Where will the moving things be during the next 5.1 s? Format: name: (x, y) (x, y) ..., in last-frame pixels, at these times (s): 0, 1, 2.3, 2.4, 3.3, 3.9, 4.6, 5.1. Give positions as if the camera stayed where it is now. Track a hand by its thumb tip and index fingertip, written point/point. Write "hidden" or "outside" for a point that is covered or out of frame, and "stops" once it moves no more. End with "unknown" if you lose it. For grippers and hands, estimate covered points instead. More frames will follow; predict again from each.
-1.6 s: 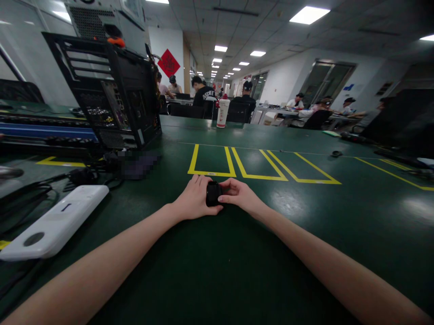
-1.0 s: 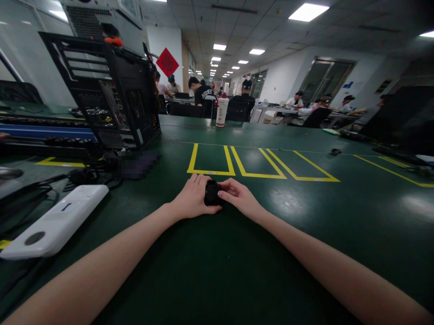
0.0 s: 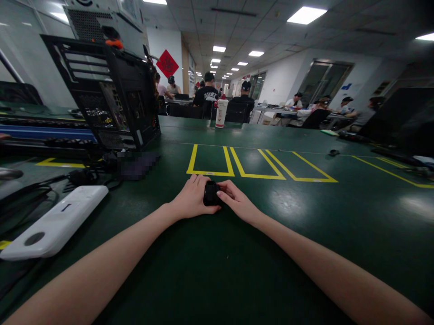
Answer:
left hand: (219, 208)/(213, 184) (218, 209)/(213, 184) (217, 203)/(213, 182) (218, 202)/(213, 181) (216, 199)/(213, 181) stops
right hand: (219, 194)/(215, 187) (219, 195)/(215, 189) (218, 194)/(216, 184) (218, 192)/(216, 184) (221, 184)/(218, 181) (219, 185)/(217, 180) stops

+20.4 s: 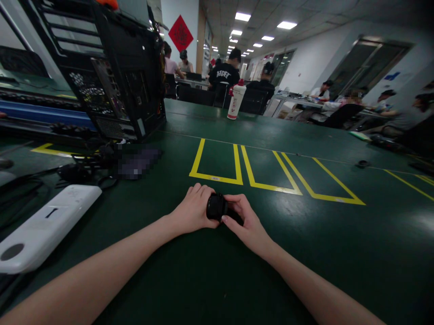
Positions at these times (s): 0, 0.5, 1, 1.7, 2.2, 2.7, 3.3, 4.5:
right hand: (224, 217)/(224, 201) (225, 217)/(222, 198) (226, 221)/(224, 203) (225, 218)/(224, 203) (229, 211)/(231, 196) (220, 211)/(221, 200) (224, 206)/(219, 201) (221, 216)/(219, 206)

